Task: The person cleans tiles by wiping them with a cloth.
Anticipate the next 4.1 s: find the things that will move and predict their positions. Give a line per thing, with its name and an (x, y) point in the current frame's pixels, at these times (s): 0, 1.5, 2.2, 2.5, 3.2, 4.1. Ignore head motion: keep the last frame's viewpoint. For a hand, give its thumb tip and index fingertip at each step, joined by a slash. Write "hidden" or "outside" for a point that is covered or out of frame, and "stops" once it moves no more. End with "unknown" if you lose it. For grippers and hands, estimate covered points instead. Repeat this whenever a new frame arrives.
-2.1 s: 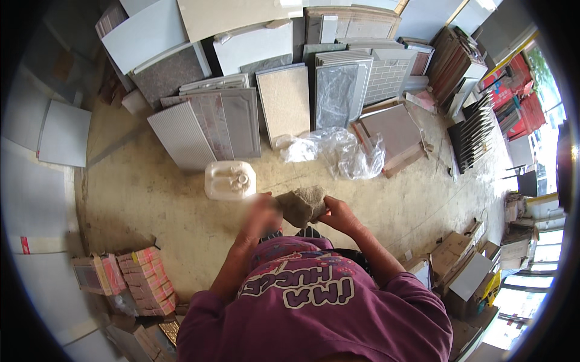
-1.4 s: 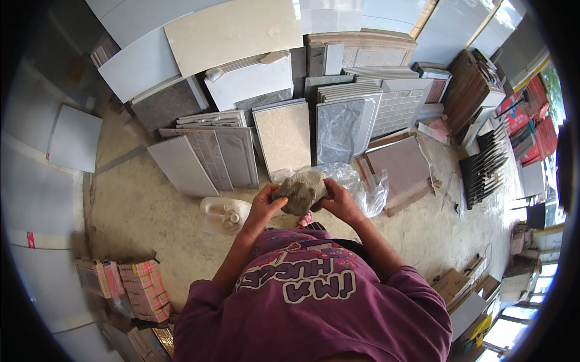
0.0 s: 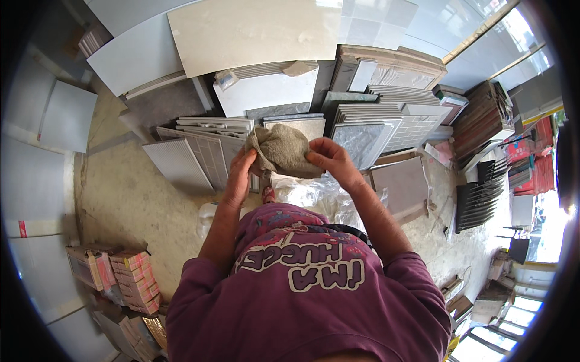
grey-brown cleaning cloth: (285, 150) (306, 151) (278, 151) (253, 123) (210, 36) (208, 34)
left hand: (253, 149)/(260, 138) (274, 148)/(274, 143) (249, 172)/(242, 150) (217, 125)/(213, 121) (171, 32)/(171, 30) (199, 46)/(187, 30)
right hand: (310, 155)/(308, 149) (327, 120)/(314, 130) (308, 135)/(303, 125) (293, 105)/(292, 102) (238, 20)/(238, 19) (236, 37)/(225, 27)

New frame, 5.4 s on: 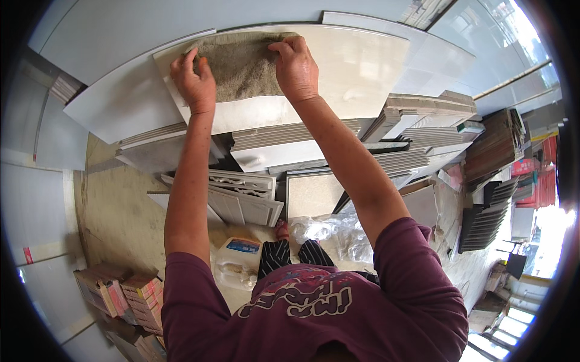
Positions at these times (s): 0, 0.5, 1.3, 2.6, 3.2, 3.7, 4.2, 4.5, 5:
grey-brown cleaning cloth: (241, 66) (300, 68) (343, 91) hidden hidden (339, 97) (338, 104) (375, 72) (345, 51)
left hand: (204, 62)/(195, 50) (288, 66)/(295, 42) (286, 136)/(289, 129) (247, 195)/(247, 191) (243, 190)/(238, 182) (313, 134)/(296, 107) (327, 121)/(322, 104) (299, 164)/(294, 145) (266, 214)/(257, 199)
right hand: (279, 58)/(273, 52) (338, 58)/(341, 43) (364, 73)/(385, 59) (371, 68)/(385, 52) (370, 68)/(386, 54) (339, 98)/(362, 86) (340, 102)/(346, 101) (401, 65)/(398, 65) (316, 63)/(315, 41)

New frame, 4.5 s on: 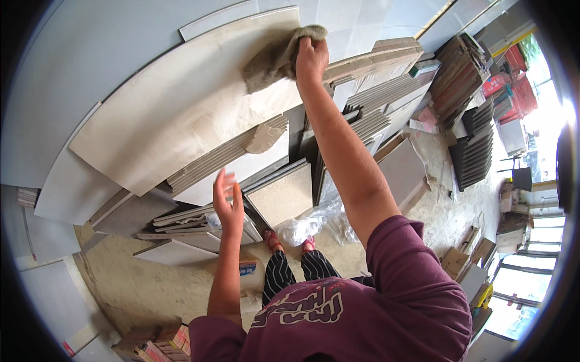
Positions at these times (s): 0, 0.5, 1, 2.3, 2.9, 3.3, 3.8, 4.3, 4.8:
grey-brown cleaning cloth: (279, 58) (231, 54) (283, 38) (304, 97) (269, 74) (240, 85) (209, 51) (200, 55) (169, 83)
left hand: (237, 186)/(224, 169) (233, 241)/(219, 229) (236, 246)/(223, 234) (242, 251)/(231, 240) (241, 251)/(229, 240) (237, 244)/(225, 232) (224, 229)/(208, 216) (213, 82)/(205, 55) (171, 99)/(161, 76)
right hand: (303, 37)/(303, 39) (206, 81)/(194, 60) (263, 49)/(271, 26) (299, 101)/(302, 88) (261, 86)/(273, 73) (249, 91)/(243, 73) (204, 66)/(216, 46) (217, 64)/(214, 55) (323, 130)/(320, 120)

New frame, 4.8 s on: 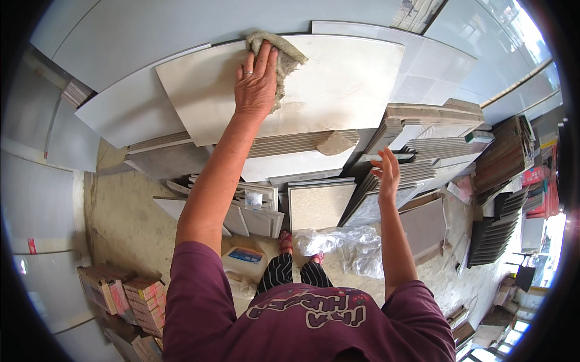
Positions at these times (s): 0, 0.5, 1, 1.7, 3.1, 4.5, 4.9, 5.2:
grey-brown cleaning cloth: (276, 60) (195, 80) (190, 81) (279, 80) (315, 115) (360, 114) (361, 102) (377, 72)
left hand: (271, 74)/(272, 51) (196, 84)/(181, 68) (187, 81)/(174, 68) (278, 92)/(292, 76) (311, 125)/(319, 109) (369, 126)/(372, 125) (366, 108)/(370, 106) (384, 68)/(394, 65)
right hand: (386, 156)/(384, 147) (398, 173)/(398, 166) (397, 182)/(398, 173) (403, 192)/(404, 183) (406, 203)/(407, 193) (382, 232)/(381, 224) (385, 233)/(384, 225) (383, 239)/(382, 232)

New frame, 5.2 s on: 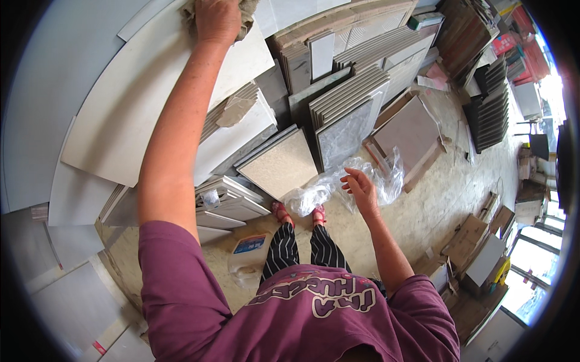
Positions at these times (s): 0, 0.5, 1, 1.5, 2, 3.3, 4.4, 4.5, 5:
grey-brown cleaning cloth: (227, 14) (242, 13) (235, 13) (216, 52) (318, 188) (315, 212) (302, 213) (303, 216) (273, 204)
left hand: (232, 6)/outside (245, 12)/(252, 3) outside (196, 48)/(194, 41) (289, 178)/(292, 168) (262, 215)/(274, 191) (271, 228)/(254, 225) (267, 224)/(251, 227) (242, 210)/(256, 194)
right hand: (350, 179)/(346, 170) (358, 182)/(355, 173) (362, 179)/(358, 170) (355, 171)/(352, 160) (318, 185)/(320, 165) (366, 167)/(360, 160) (348, 200)/(350, 188) (345, 202)/(347, 191) (306, 228)/(307, 211)

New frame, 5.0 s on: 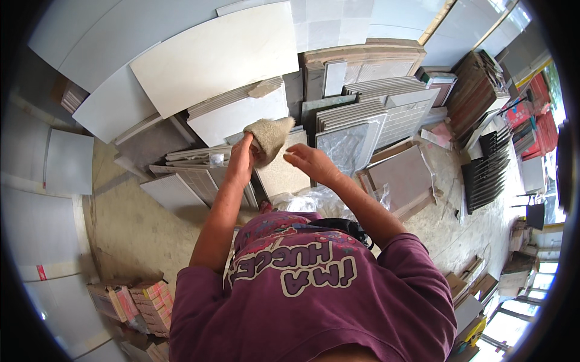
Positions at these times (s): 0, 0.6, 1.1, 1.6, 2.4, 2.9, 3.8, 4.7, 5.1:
grey-brown cleaning cloth: (268, 138) (300, 122) (300, 34) (213, 30) (292, 50) (263, 64) (284, 34) (290, 31) (259, 51)
left hand: (247, 131)/(260, 131) (254, 161)/(262, 161) (205, 204)/(209, 202) (208, 205)/(212, 203) (208, 206)/(213, 205) (209, 210)/(214, 208) (208, 210)/(213, 209) (212, 200)/(217, 200) (225, 120)/(225, 108)
right hand: (286, 160)/(290, 157) (304, 124)/(309, 116) (296, 36)/(313, 33) (215, 44)/(208, 33) (292, 64)/(297, 53) (269, 78)/(266, 67) (279, 51)/(286, 39) (289, 45)/(295, 33) (251, 66)/(261, 54)

